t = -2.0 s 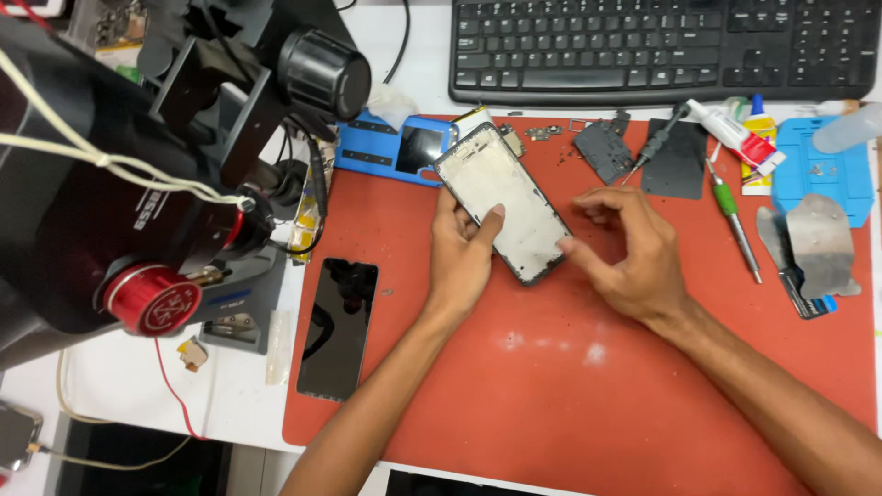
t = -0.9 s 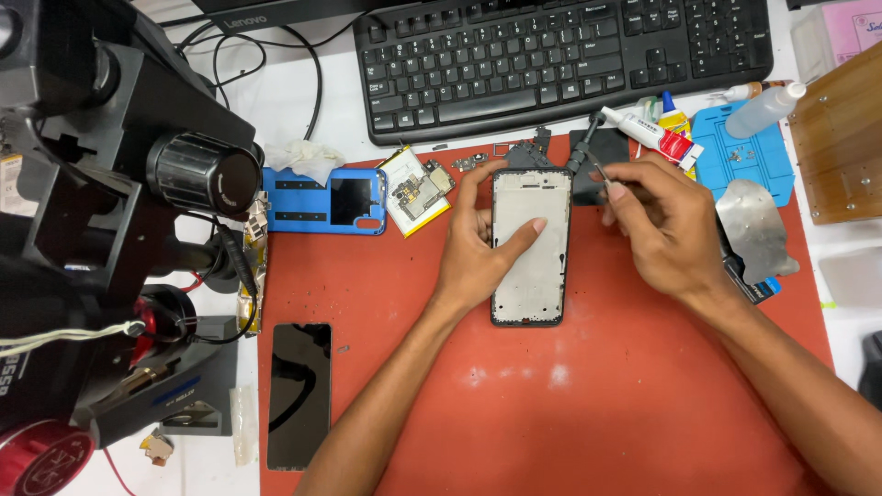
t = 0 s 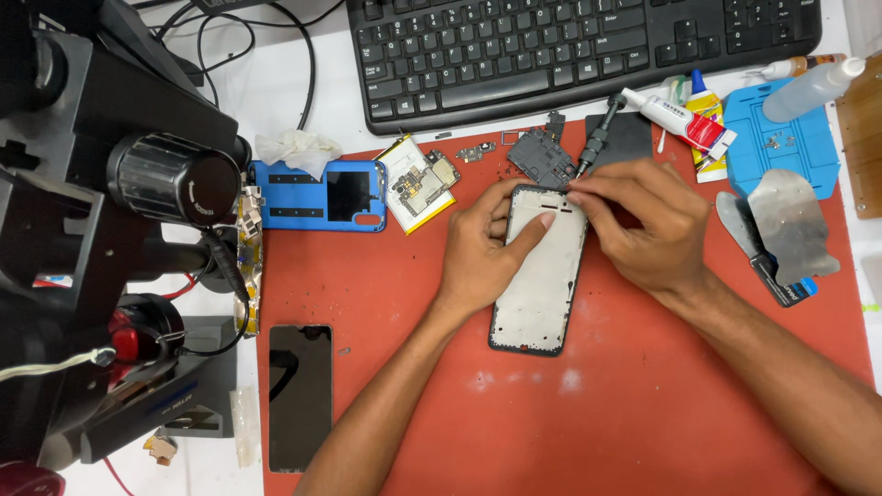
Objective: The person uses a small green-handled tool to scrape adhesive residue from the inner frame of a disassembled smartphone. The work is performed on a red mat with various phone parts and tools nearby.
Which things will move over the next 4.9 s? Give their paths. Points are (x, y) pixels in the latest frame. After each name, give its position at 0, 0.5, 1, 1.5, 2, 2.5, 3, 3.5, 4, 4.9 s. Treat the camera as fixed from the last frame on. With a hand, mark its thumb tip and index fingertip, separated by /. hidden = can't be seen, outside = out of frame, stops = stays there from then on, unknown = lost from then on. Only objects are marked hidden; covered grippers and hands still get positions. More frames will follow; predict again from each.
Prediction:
green-handled scraper tool: (631, 212) (622, 214) (610, 225) (606, 226) (606, 225) (602, 225) (603, 225) (602, 232) (603, 232) (612, 229)
left hand: (546, 215)/(533, 184) (545, 226)/(539, 193) (544, 227)/(536, 195) (543, 229)/(535, 197) (544, 231)/(536, 198) (552, 236)/(546, 200) (552, 235)/(547, 199) (548, 229)/(544, 198) stops
right hand: (573, 183)/(577, 186) (574, 189)/(572, 178) (561, 201)/(565, 203) (558, 203)/(558, 205) (555, 201)/(557, 203) (550, 200)/(553, 202) (555, 203)/(557, 203) (559, 201)/(561, 203) (561, 201)/(564, 203) (560, 194)/(560, 194)

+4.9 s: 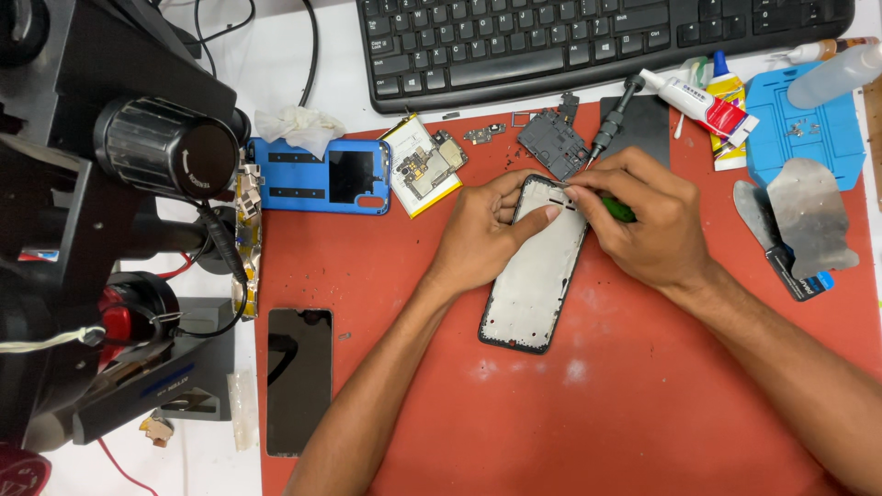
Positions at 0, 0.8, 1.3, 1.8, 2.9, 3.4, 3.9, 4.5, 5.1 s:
left hand: (554, 211)/(552, 179) (549, 201)/(552, 189) (549, 203)/(553, 186) (551, 204)/(550, 192) (553, 202)/(557, 183) (554, 209)/(553, 172) (558, 212)/(561, 197) (552, 206)/(553, 185) (559, 216)/(565, 195)

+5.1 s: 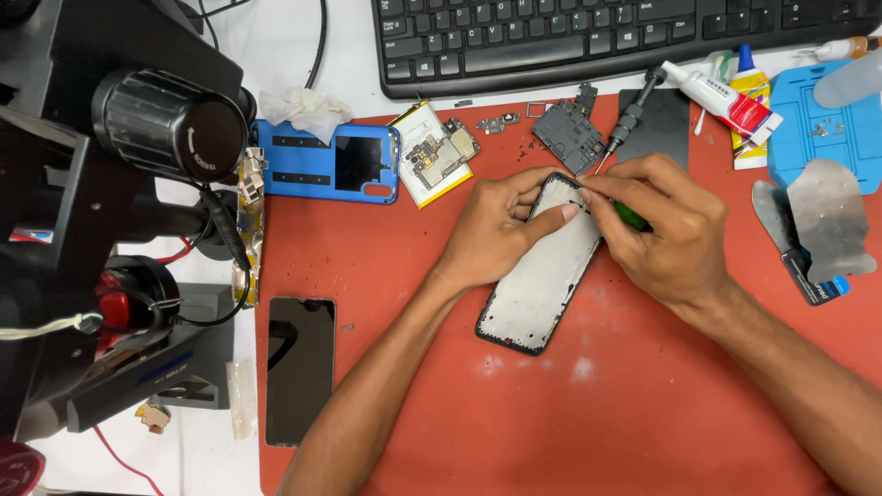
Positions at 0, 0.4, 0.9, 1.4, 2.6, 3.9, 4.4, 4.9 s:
left hand: (574, 212)/(581, 190) (572, 208)/(578, 189) (568, 203)/(572, 186) (575, 214)/(581, 198) (564, 198)/(565, 173) (553, 198)/(543, 152) (555, 196)/(555, 178) (556, 196)/(555, 175)

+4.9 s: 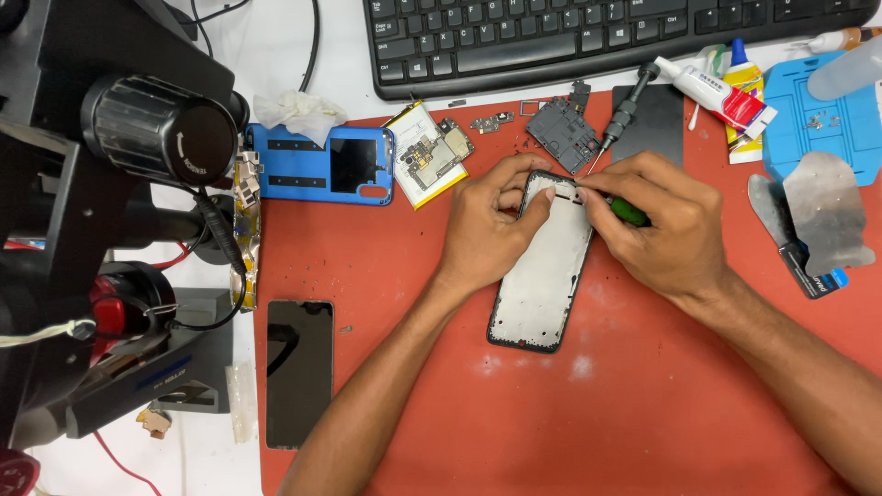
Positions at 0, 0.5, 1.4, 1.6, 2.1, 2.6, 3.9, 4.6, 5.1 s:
left hand: (551, 192)/(551, 171) (549, 192)/(550, 175) (554, 195)/(558, 176) (564, 202)/(571, 185) (554, 190)/(556, 168) (553, 188)/(556, 167) (568, 204)/(564, 136) (567, 196)/(563, 197) (542, 176)/(536, 175)

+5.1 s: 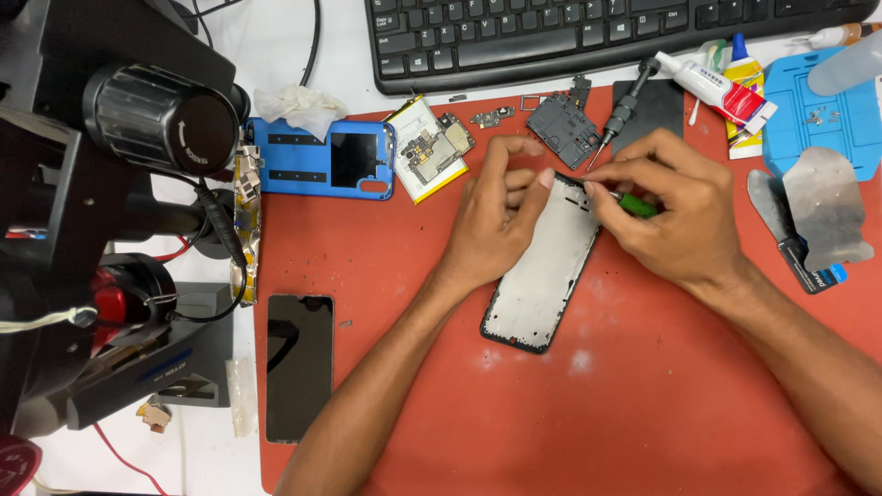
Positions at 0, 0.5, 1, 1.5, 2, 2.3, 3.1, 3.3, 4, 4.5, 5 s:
smartphone inner frame: (542, 262) (543, 264) (543, 264) (544, 265) (544, 266) (545, 269) (531, 266) (534, 269) (529, 281) stops
green-handled scraper tool: (645, 208) (639, 210) (635, 212) (635, 212) (634, 213) (644, 211) (665, 179) (707, 173) (685, 249) stops
left hand: (542, 171)/(536, 170) (557, 192)/(547, 144) (560, 194)/(550, 145) (563, 196)/(555, 150) (560, 196)/(555, 148) (563, 196)/(554, 146) (563, 253)/(576, 214) (563, 270)/(572, 220) (563, 289)/(548, 251) stops
right hand: (591, 179)/(590, 175) (585, 184)/(585, 175) (585, 180)/(585, 174) (584, 181)/(584, 175) (582, 182)/(584, 173) (591, 172)/(590, 166) (609, 166)/(595, 151) (641, 153)/(625, 138) (626, 242)/(620, 239) (626, 240)/(617, 239) (641, 241)/(616, 241)

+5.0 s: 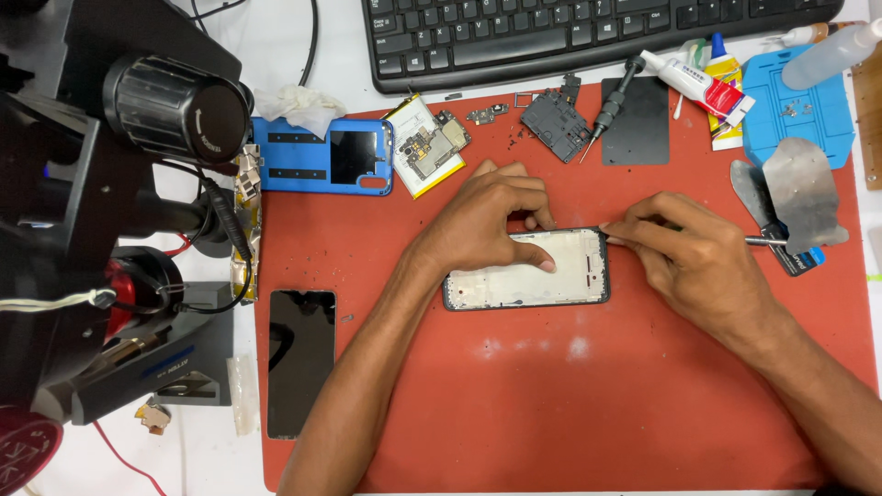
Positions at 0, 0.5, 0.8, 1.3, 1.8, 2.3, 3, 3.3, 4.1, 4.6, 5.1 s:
green-handled scraper tool: (670, 237) (674, 234) (680, 231) (670, 231) (687, 227) (677, 232) (665, 227) (653, 228) (671, 234) (663, 233) (651, 233)
right hand: (632, 228)/(609, 229) (617, 223)/(605, 224) (613, 223)/(613, 225) (610, 221)/(605, 223) (627, 217)/(622, 217) (616, 219)/(617, 225) (613, 219)/(600, 222) (605, 219)/(589, 224) (613, 221)/(608, 223) (605, 224)/(598, 224) (604, 221)/(586, 224)

